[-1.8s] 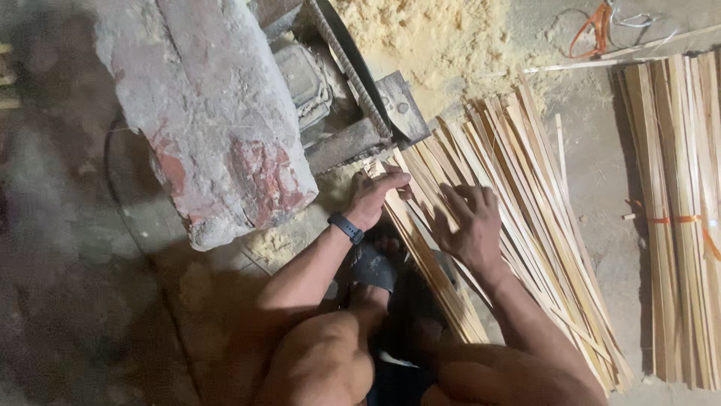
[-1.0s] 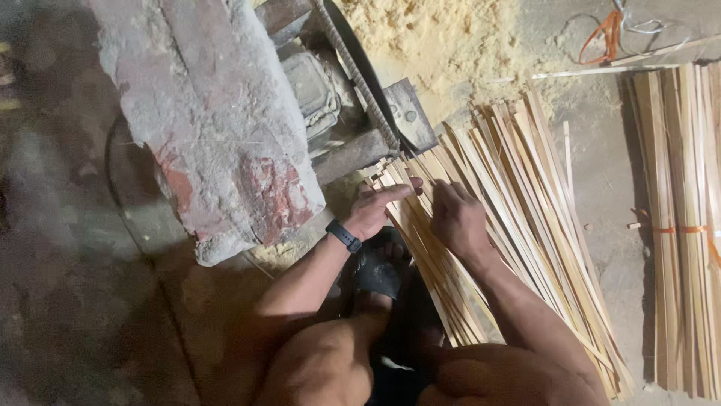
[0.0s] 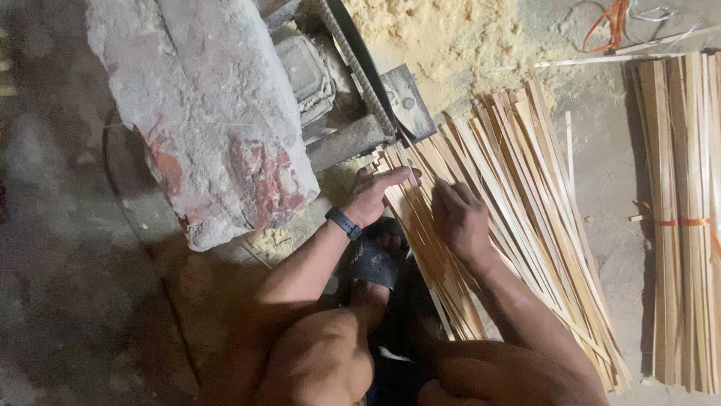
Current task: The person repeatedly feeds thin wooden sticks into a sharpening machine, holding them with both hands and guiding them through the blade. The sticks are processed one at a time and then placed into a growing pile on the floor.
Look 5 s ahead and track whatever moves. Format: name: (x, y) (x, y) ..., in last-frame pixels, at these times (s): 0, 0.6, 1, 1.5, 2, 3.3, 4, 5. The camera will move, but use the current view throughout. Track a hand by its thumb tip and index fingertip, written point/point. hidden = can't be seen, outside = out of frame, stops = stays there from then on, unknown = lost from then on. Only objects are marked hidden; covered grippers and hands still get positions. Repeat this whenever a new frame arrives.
left hand: (402, 175)/(408, 170) (407, 175)/(410, 172) (417, 177)/(416, 173) (399, 180)/(384, 176) (409, 177)/(411, 172) (409, 184)/(414, 179) (396, 181)/(397, 174) (399, 188)/(391, 186)
right hand: (439, 193)/(437, 184) (445, 218)/(443, 204) (454, 229)/(457, 215) (418, 171)/(415, 159) (438, 197)/(435, 185) (438, 212)/(431, 206) (446, 186)/(440, 185) (440, 192)/(433, 183)

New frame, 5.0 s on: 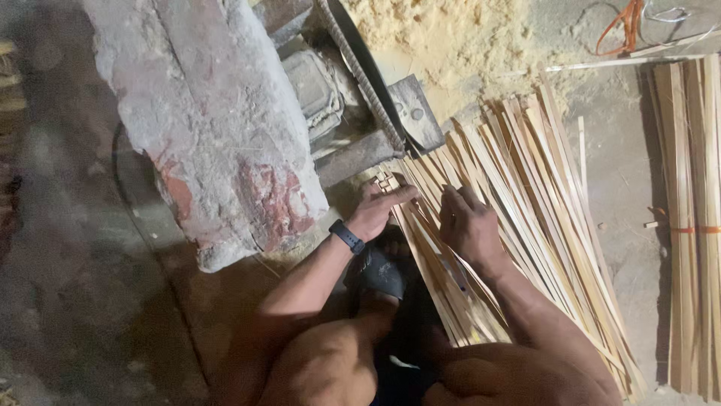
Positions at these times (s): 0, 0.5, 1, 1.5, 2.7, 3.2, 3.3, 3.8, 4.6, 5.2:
left hand: (406, 193)/(398, 189) (412, 186)/(419, 181) (406, 186)/(411, 180) (400, 191)/(382, 173) (409, 180)/(414, 175) (397, 179)/(391, 169) (400, 179)/(405, 175) (411, 189)/(417, 177) (426, 178)/(427, 176) (416, 186)/(412, 176)
right hand: (448, 200)/(441, 190) (452, 210)/(448, 193) (459, 205)/(451, 192) (443, 193)/(431, 190) (460, 222)/(465, 203) (428, 177)/(425, 164) (433, 183)/(430, 173) (456, 216)/(451, 214) (439, 230)/(447, 207) (457, 205)/(452, 190)

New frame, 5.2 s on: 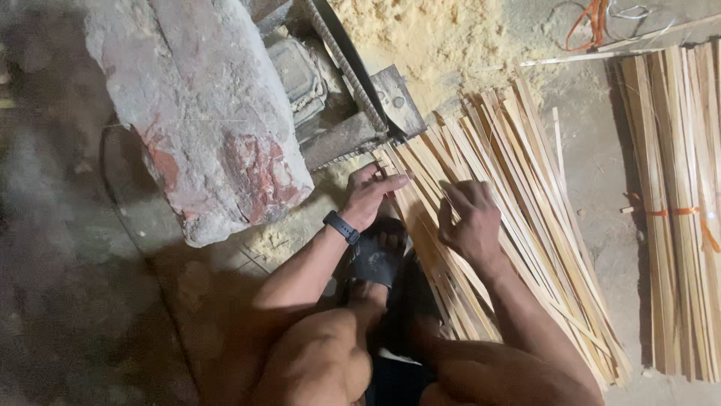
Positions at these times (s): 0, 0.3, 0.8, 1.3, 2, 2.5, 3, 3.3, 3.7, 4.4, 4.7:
left hand: (402, 180)/(399, 171) (403, 177)/(406, 167) (398, 177)/(395, 165) (393, 186)/(391, 170) (399, 184)/(401, 164) (395, 185)/(399, 176) (407, 178)/(405, 175) (401, 171)/(405, 164) (395, 170)/(395, 164) (389, 209)/(393, 191) (404, 188)/(405, 181)
right hand: (442, 196)/(436, 182) (433, 198)/(430, 190) (435, 190)/(430, 182) (417, 169)/(412, 156) (427, 176)/(424, 172) (416, 169)/(415, 167) (441, 214)/(447, 198) (427, 188)/(426, 179) (425, 183)/(423, 169) (417, 165)/(411, 160) (450, 209)/(453, 192)

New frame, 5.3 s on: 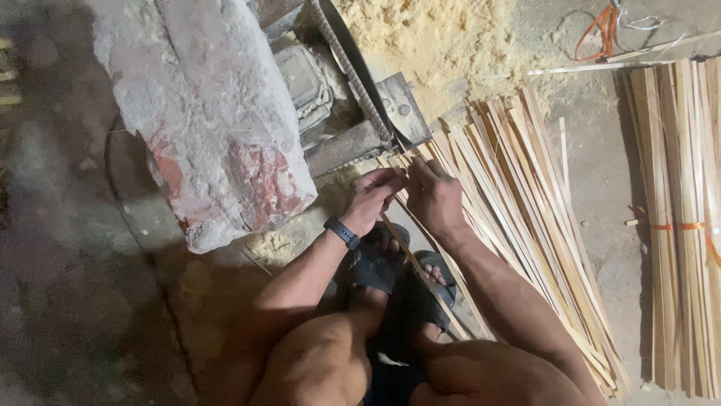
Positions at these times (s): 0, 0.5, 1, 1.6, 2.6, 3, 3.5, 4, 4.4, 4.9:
loose pile of wooden sticks: (523, 237) (523, 237) (523, 237) (523, 237) (562, 238) (558, 247) stops
bundle of thin wooden sticks: (689, 224) (689, 224) (689, 224) (689, 224) (689, 224) (659, 229) (549, 276) (489, 234) (483, 213) (490, 220)
orange plastic tie: (699, 228) (699, 228) (699, 228) (699, 228) (699, 228) (660, 222) (552, 280) (501, 281) (491, 263) (508, 269)
left hand: (401, 183)/(402, 176) (402, 176)/(402, 164) (401, 192)/(404, 185) (403, 180)/(409, 177) (391, 206)/(392, 202) (384, 208)/(384, 204) (429, 219)/(428, 206) (491, 203)/(496, 194) (501, 181)/(493, 173) (499, 191)/(494, 177)
right hand: (412, 172)/(409, 164) (434, 200)/(431, 195) (437, 199)/(437, 187) (412, 178)/(410, 161) (515, 245)/(557, 223) (628, 240)/(675, 239) (527, 289)/(542, 293) (487, 290)/(495, 268) (495, 279)/(496, 281) (513, 274)/(529, 266)

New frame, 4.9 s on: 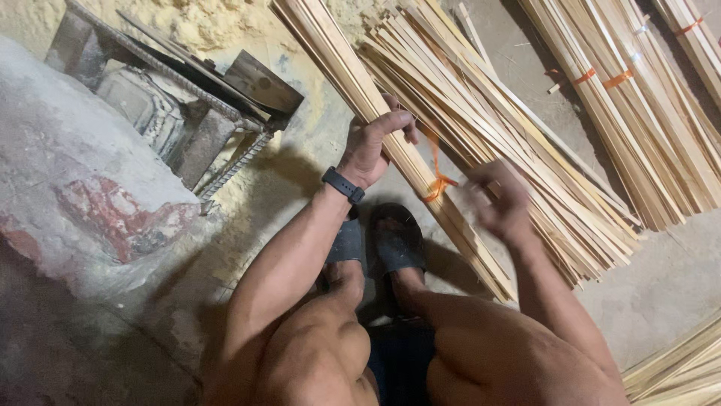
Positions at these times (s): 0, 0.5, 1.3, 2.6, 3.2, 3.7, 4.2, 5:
bundle of thin wooden sticks: (400, 149) (407, 159) (387, 153) (384, 207) (377, 211) (380, 215) (386, 214) (388, 211)
orange plastic tie: (437, 186) (441, 199) outside outside stops
left hand: (404, 118)/(396, 106) (398, 105)/(395, 104) (399, 123)/(394, 125) (343, 149)/(346, 130) (337, 158)/(342, 152) (333, 167)/(340, 161) (341, 166)/(349, 160) (340, 162)/(349, 158)
right hand: (461, 189)/(470, 175) (458, 234)/(444, 230) outside (412, 236)/(425, 217) (376, 182)/(376, 177) (346, 148)/(348, 146) (361, 155)/(357, 151) (328, 145)/(320, 132)

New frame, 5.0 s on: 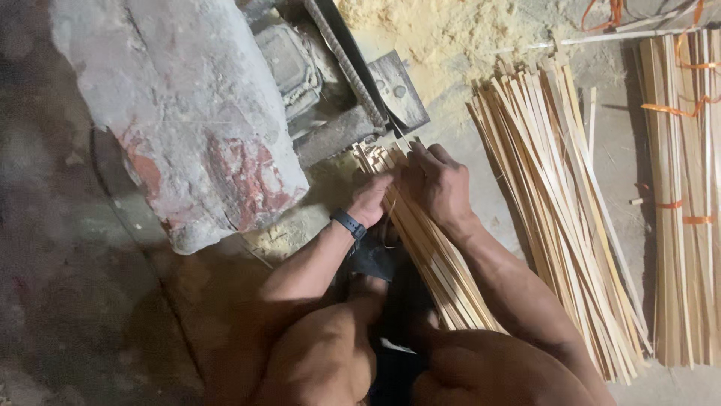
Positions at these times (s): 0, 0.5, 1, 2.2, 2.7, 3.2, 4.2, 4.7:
bundle of thin wooden sticks: (426, 241) (427, 241) (427, 243) (429, 241) (415, 244) (392, 223) (358, 205) (387, 244)
left hand: (395, 174)/(404, 173) (403, 171)/(413, 167) (401, 173)/(409, 169) (404, 173)/(405, 163) (381, 165)/(391, 164) (361, 149)/(368, 144) (342, 141)/(346, 126) (343, 154)/(356, 147)
right hand: (411, 165)/(411, 150) (437, 179)/(433, 166) (450, 187)/(449, 176) (442, 190)/(440, 179) (402, 170)/(399, 161) (394, 171)/(400, 164) (380, 181)/(384, 159) (358, 149)/(366, 143)

